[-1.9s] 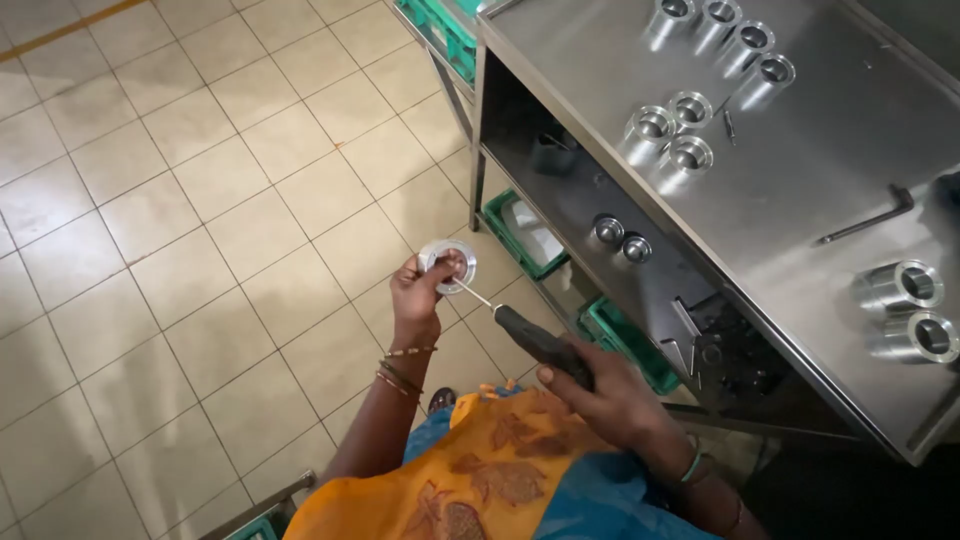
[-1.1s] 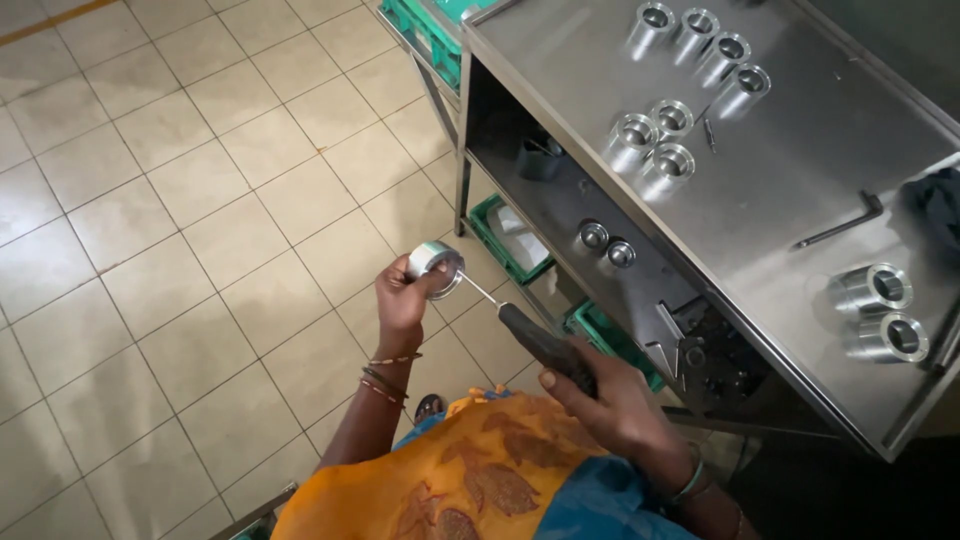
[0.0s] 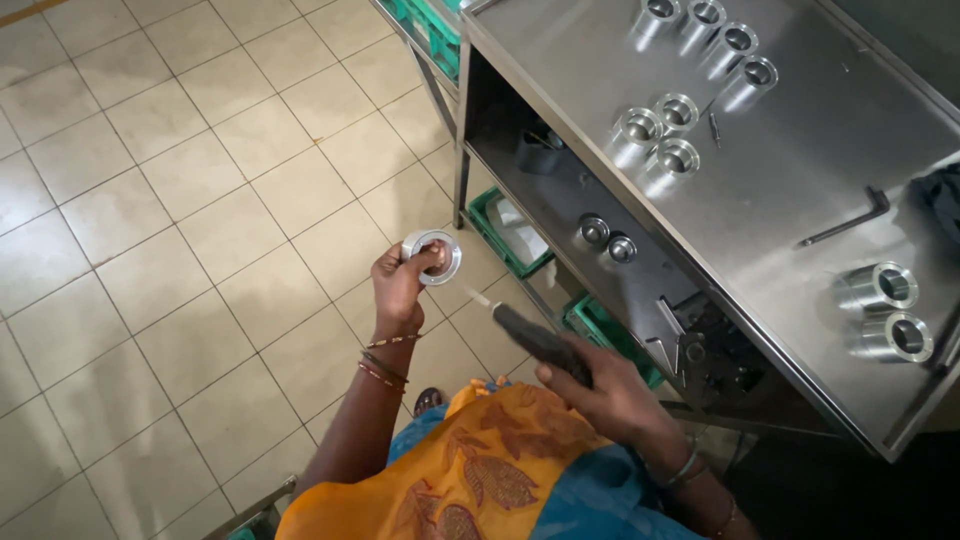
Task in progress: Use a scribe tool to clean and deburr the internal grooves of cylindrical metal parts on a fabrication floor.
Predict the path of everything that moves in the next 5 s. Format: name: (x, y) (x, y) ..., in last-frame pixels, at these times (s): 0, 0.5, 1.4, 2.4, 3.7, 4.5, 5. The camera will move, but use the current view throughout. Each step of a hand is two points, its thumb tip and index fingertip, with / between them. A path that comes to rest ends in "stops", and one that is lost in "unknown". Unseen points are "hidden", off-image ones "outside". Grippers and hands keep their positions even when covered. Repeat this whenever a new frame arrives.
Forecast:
shiny cylindrical metal part: (432, 256) (451, 263) (436, 254) (431, 250) (455, 252) (430, 245) (435, 244)
left hand: (434, 254)/(431, 246) (456, 272)/(455, 262) (436, 253)/(434, 248) (435, 245)/(432, 237) (461, 259)/(458, 249) (435, 244)/(430, 236) (438, 245)/(435, 233)
right hand: (538, 370)/(544, 358) (551, 362)/(549, 349) (554, 368)/(566, 357) (550, 387)/(542, 366) (546, 383)/(560, 363) (547, 381)/(563, 353) (546, 377)/(562, 353)

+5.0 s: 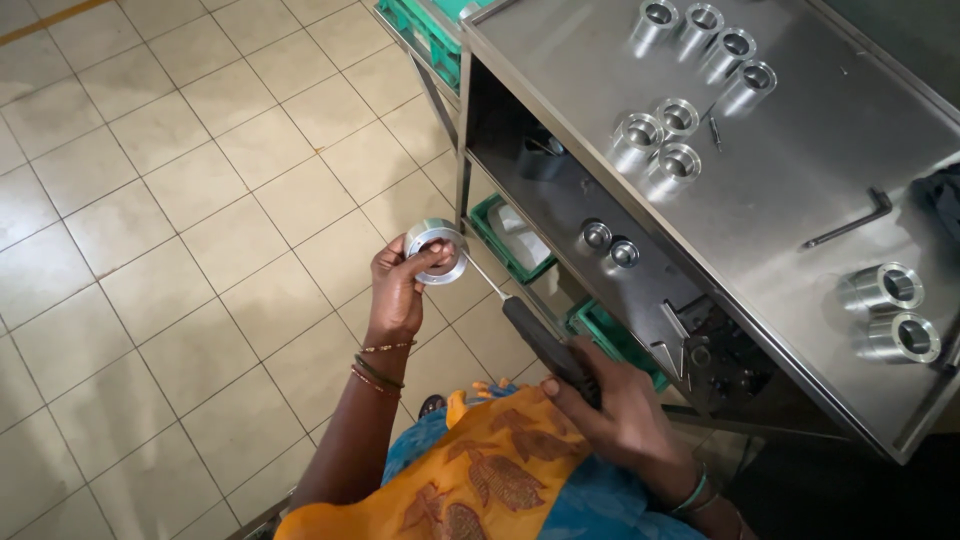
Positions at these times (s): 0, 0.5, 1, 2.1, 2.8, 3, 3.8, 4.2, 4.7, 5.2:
black-handled tool with thin metal tip: (543, 341) (535, 348) (529, 352) (529, 351) (545, 349) (551, 349) (536, 357) (547, 357) (544, 366) (560, 357)
left hand: (438, 251)/(434, 240) (433, 246)/(432, 236) (435, 241)/(429, 232) (426, 240)/(423, 228) (453, 259)/(449, 241) (432, 247)/(427, 234) (433, 242)/(429, 230) (439, 247)/(434, 233) (425, 237)/(424, 222) (456, 249)/(447, 237)
right hand: (548, 383)/(563, 358) (546, 394)/(554, 382) (539, 395)/(549, 376) (542, 398)/(555, 355) (567, 405)/(569, 375) (571, 407)/(574, 383) (556, 411)/(563, 398) (574, 414)/(574, 402) (562, 423)/(563, 393) (583, 417)/(581, 387)

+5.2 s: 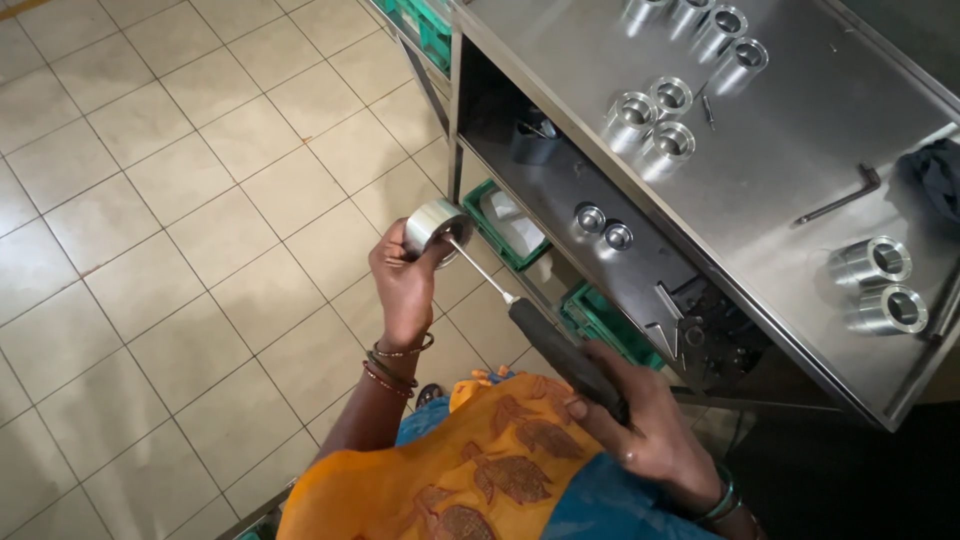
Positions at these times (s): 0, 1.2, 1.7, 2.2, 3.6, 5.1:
black-handled tool with thin metal tip: (555, 345) (644, 365) (595, 360) (639, 365) (737, 390) (788, 515)
shiny cylindrical metal part: (438, 231) (421, 285) (459, 284) (493, 281) (646, 237) (724, 195)
shiny cylindrical metal part: (873, 261) (873, 261) (873, 261) (873, 261) (873, 261) (866, 293)
left hand: (448, 239)/(439, 228) (453, 261)/(450, 238) (493, 247)/(509, 251) (513, 251)/(506, 247) (639, 233)/(638, 217) (874, 268)/(875, 261)
right hand: (578, 404)/(576, 375) (687, 397)/(638, 392) (625, 399)/(608, 392) (665, 404)/(641, 398) (748, 434)/(714, 420) outside/(762, 529)

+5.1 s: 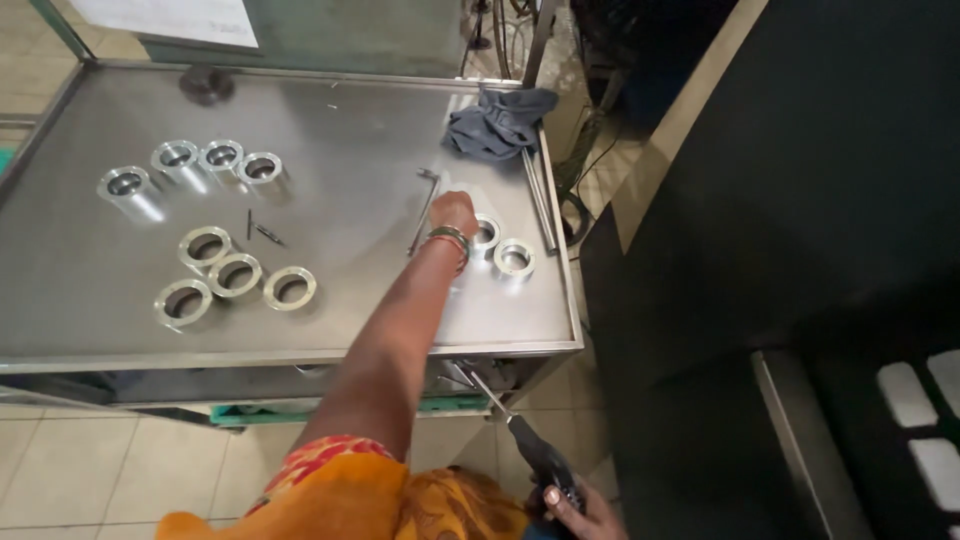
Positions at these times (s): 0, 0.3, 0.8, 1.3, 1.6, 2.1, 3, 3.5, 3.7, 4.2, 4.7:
black-handled tool with thin metal tip: (540, 455) (536, 435) (340, 499) outside outside outside outside outside outside outside outside
shiny cylindrical metal part: (482, 234) (456, 231) (179, 489) outside outside outside outside outside outside outside outside
left hand: (466, 218)/(464, 212) (451, 228)/(439, 226) (190, 492)/(177, 478) outside outside outside outside outside outside outside outside
right hand: (551, 491)/(541, 477) (549, 466)/(534, 464) (364, 524)/(381, 522) outside outside outside outside outside outside outside outside

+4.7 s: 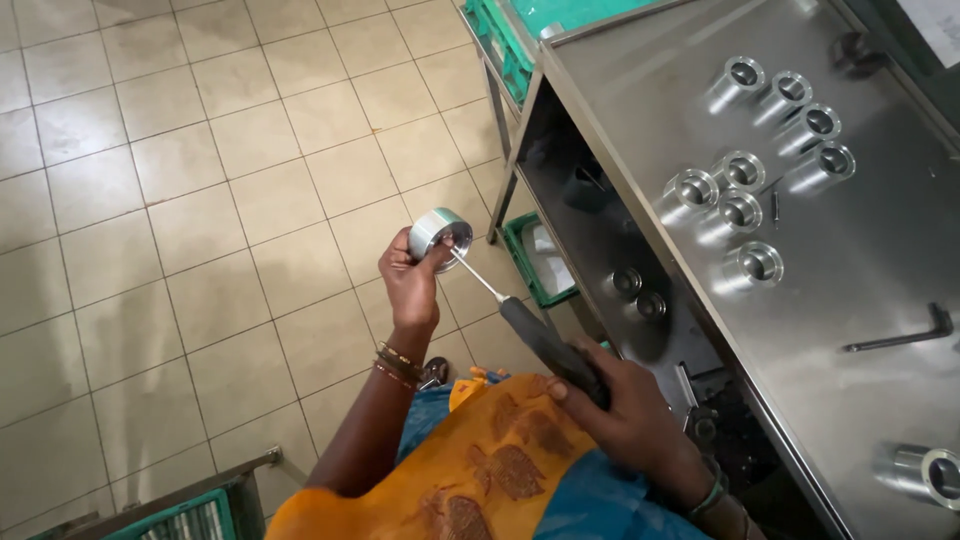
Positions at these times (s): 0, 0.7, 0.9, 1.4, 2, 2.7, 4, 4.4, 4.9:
left hand: (445, 245)/(437, 233) (451, 241)/(451, 227) (442, 241)/(440, 228) (438, 238)/(435, 228) (430, 242)/(426, 228) (434, 230)/(428, 217) (456, 263)/(451, 250) (423, 244)/(419, 230) (436, 239)/(431, 229)
right hand: (553, 387)/(558, 354) (552, 376)/(560, 364) (554, 387)/(556, 377) (552, 385)/(555, 374) (553, 400)/(555, 366) (534, 398)/(546, 369) (555, 400)/(563, 369) (555, 406)/(564, 376) (555, 400)/(569, 364)

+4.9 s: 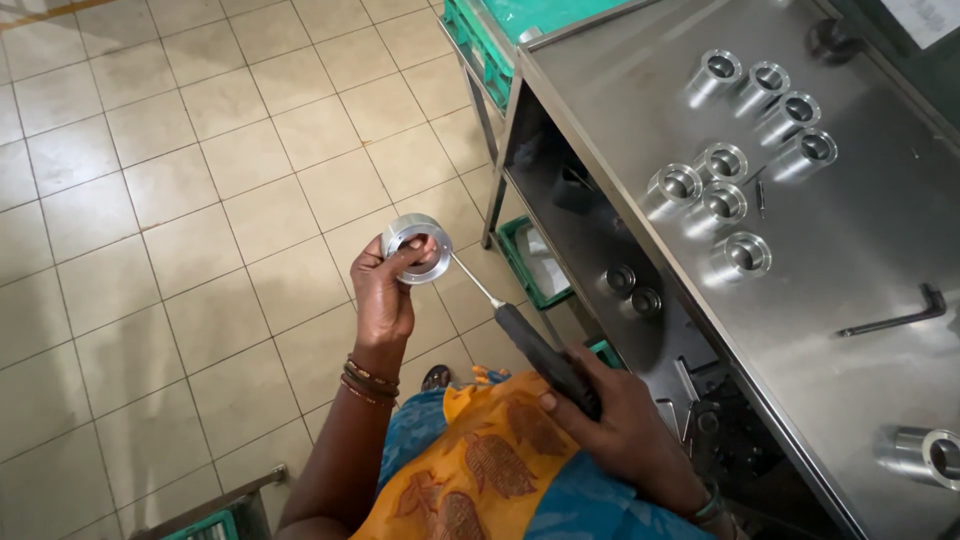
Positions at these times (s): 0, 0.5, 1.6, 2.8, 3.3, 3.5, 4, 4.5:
black-handled tool with thin metal tip: (538, 349) (525, 357) (528, 363) (536, 357) (538, 353) (539, 353) (522, 362) (524, 363)
left hand: (418, 250)/(413, 240) (414, 241)/(408, 232) (408, 246)/(404, 235) (409, 251)/(403, 242) (410, 244)/(404, 237) (412, 243)/(408, 234) (415, 235)/(411, 219) (417, 232)/(415, 216)
right hand: (543, 400)/(556, 364) (536, 409)/(542, 372) (542, 419)/(547, 371) (545, 409)/(549, 373) (548, 406)/(555, 367) (550, 407)/(557, 364) (536, 419)/(538, 377) (538, 422)/(540, 383)

